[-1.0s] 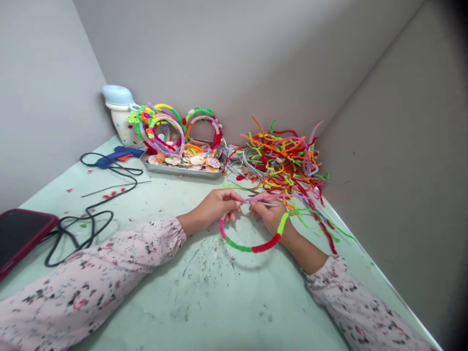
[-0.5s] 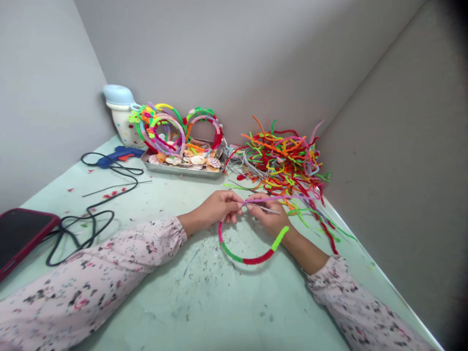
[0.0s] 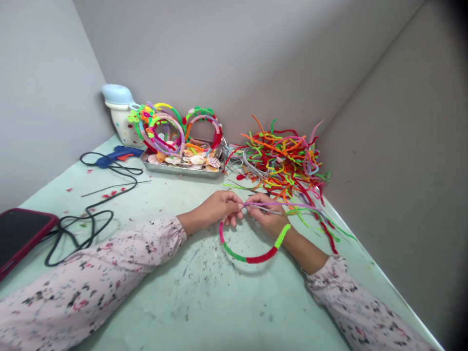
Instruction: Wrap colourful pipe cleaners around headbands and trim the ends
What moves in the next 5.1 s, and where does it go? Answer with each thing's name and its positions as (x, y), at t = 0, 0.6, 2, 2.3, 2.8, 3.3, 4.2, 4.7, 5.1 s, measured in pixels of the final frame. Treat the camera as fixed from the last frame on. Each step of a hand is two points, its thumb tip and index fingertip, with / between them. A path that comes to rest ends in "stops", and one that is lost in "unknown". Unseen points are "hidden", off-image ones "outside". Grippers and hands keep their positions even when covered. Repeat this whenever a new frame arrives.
headband wrapped in multicoloured pipe cleaners: (247, 259) (245, 249) (245, 256) (243, 256) (243, 255) (240, 259) (236, 259) (231, 259) (231, 259)
light purple pipe cleaner: (276, 206) (282, 224) (272, 228) (271, 229) (270, 227) (269, 231) (267, 232) (261, 235) (258, 229)

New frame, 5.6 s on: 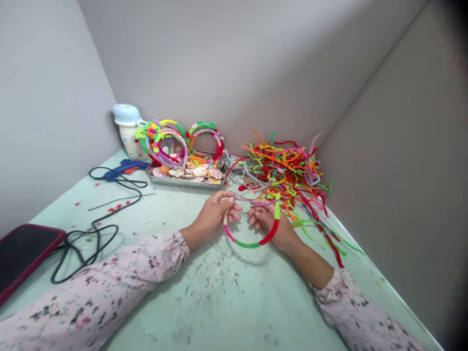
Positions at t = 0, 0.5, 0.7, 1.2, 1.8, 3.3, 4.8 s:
headband wrapped in multicoloured pipe cleaners: (247, 246) (250, 250) (253, 249) (240, 231) (263, 222) (247, 219) (244, 216)
light purple pipe cleaner: (252, 202) (247, 203) (245, 203) (230, 191) (235, 198) (230, 191) (231, 192)
left hand: (236, 199)/(235, 197) (239, 204)/(239, 201) (238, 203)/(238, 201) (226, 193)/(226, 189) (237, 200)/(240, 200) (245, 216)/(242, 219) (240, 218)/(239, 222)
right hand: (255, 212)/(253, 203) (264, 201)/(258, 190) (274, 195)/(269, 186) (251, 223)/(244, 214) (273, 196)/(268, 194) (248, 220)/(246, 225) (245, 223)/(245, 227)

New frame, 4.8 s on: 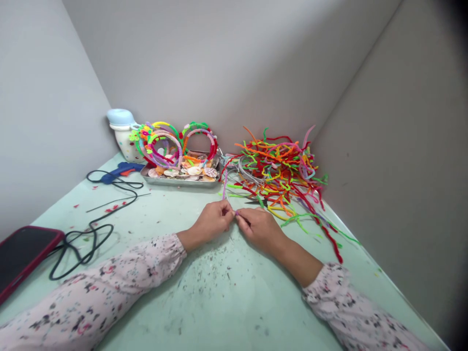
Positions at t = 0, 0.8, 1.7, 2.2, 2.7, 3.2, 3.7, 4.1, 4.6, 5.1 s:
headband wrapped in multicoloured pipe cleaners: (238, 214) (241, 212) (237, 212) (237, 213) (236, 212) (236, 214) (239, 209) (246, 203) (238, 212) (236, 214)
light purple pipe cleaner: (224, 190) (218, 192) (214, 191) (214, 191) (213, 190) (218, 192) (213, 195) (228, 192) (212, 193) (213, 192)
right hand: (239, 220)/(239, 225) (242, 216)/(238, 219) (243, 220)/(237, 220) (244, 222)/(238, 220) (241, 220)/(238, 221) (240, 220)/(236, 221) (242, 214)/(238, 214) (249, 208)/(243, 205) (241, 217)/(237, 218) (239, 220)/(236, 222)

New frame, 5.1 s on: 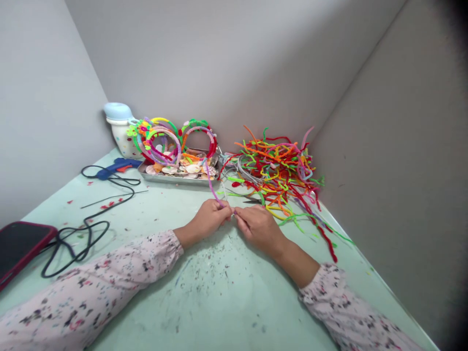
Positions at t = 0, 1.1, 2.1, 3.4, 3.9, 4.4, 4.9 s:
light purple pipe cleaner: (212, 189) (221, 188) (226, 191) (229, 193) (232, 197) stops
left hand: (231, 211)/(228, 221) (233, 207)/(233, 204) (238, 211)/(236, 211) (239, 211)/(237, 213) (238, 210)/(234, 216) (237, 210)/(232, 216) (235, 210)/(231, 215)

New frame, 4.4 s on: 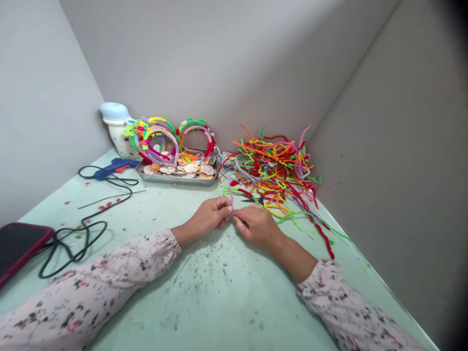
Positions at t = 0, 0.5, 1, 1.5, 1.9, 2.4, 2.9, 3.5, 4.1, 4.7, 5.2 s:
headband wrapped in multicoloured pipe cleaners: (233, 214) (232, 214) (235, 209) (233, 213) (232, 213) (237, 206) stops
left hand: (235, 209)/(231, 215) (233, 208)/(229, 214) (233, 202)/(236, 201) (232, 205)/(228, 214) (232, 206)/(228, 214) (229, 202)/(234, 198) (229, 205)/(235, 203) (229, 207)/(236, 205) stops
right hand: (237, 219)/(235, 223) (236, 218)/(235, 220) (238, 213)/(234, 214) (237, 216)/(235, 219) (236, 217)/(234, 219) (240, 210)/(235, 209) stops

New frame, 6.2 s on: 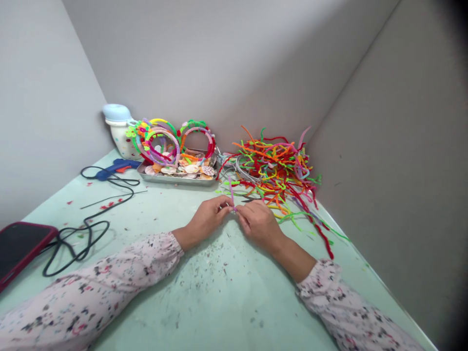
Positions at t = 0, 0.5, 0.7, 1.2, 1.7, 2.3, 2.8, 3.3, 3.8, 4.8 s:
light purple pipe cleaner: (233, 198) (231, 200) (231, 200) (233, 200) (230, 197) (230, 198) (234, 196) (234, 197) (233, 192) (224, 194)
right hand: (240, 214)/(235, 213) (240, 215)/(236, 214) (240, 215)/(236, 214) (240, 211)/(237, 207) (239, 212)/(235, 209) (237, 214)/(238, 220) (238, 215)/(239, 220) (238, 215)/(236, 199) (238, 216)/(236, 198) (237, 216)/(238, 220)

